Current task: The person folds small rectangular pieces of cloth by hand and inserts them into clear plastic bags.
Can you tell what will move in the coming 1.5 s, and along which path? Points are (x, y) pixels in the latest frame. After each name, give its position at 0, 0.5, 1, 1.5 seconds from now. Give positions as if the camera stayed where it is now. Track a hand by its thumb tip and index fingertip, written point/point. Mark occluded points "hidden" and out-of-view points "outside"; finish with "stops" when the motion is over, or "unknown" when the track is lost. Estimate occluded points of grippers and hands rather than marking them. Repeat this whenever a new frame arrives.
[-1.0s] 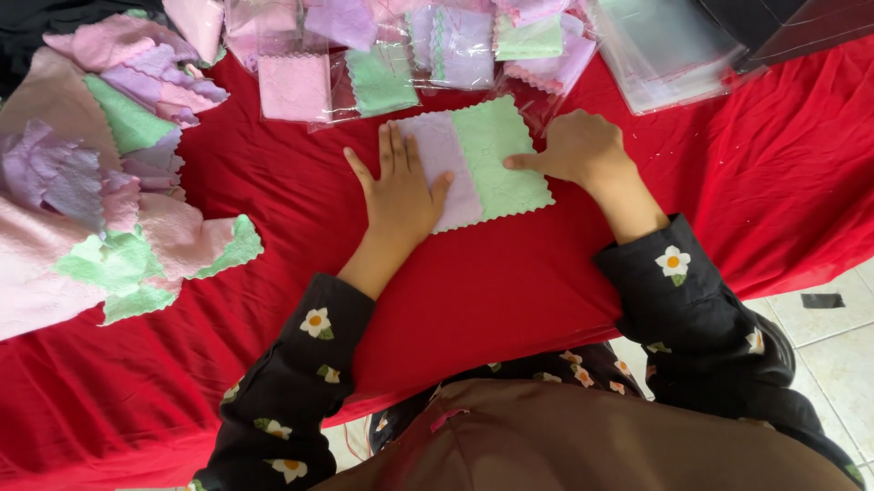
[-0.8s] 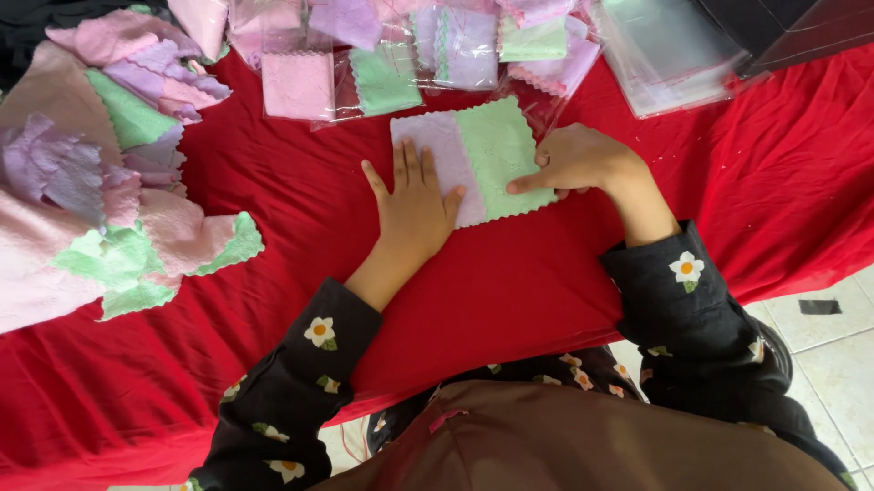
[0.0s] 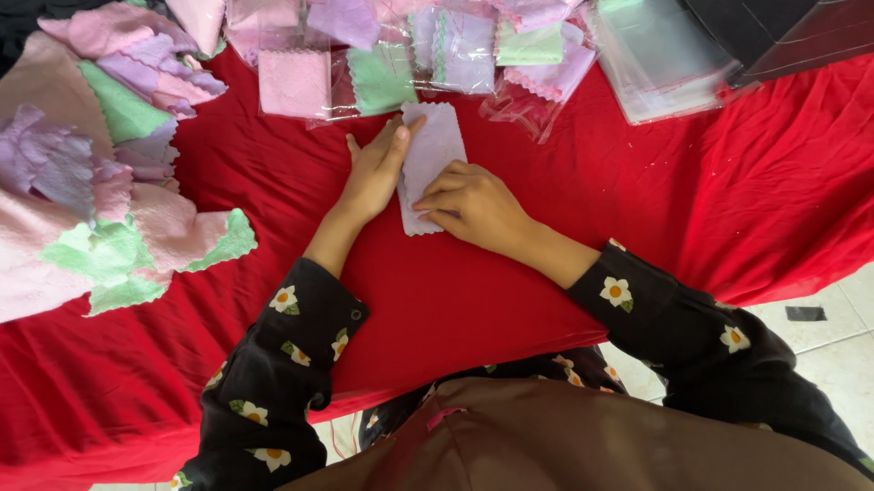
left hand: (406, 126)/(419, 123) (410, 148)/(406, 124) (403, 151)/(402, 126) (399, 154)/(413, 136)
right hand: (426, 214)/(419, 210) (407, 229)/(392, 216) (416, 233)/(394, 218) (434, 194)/(424, 197)

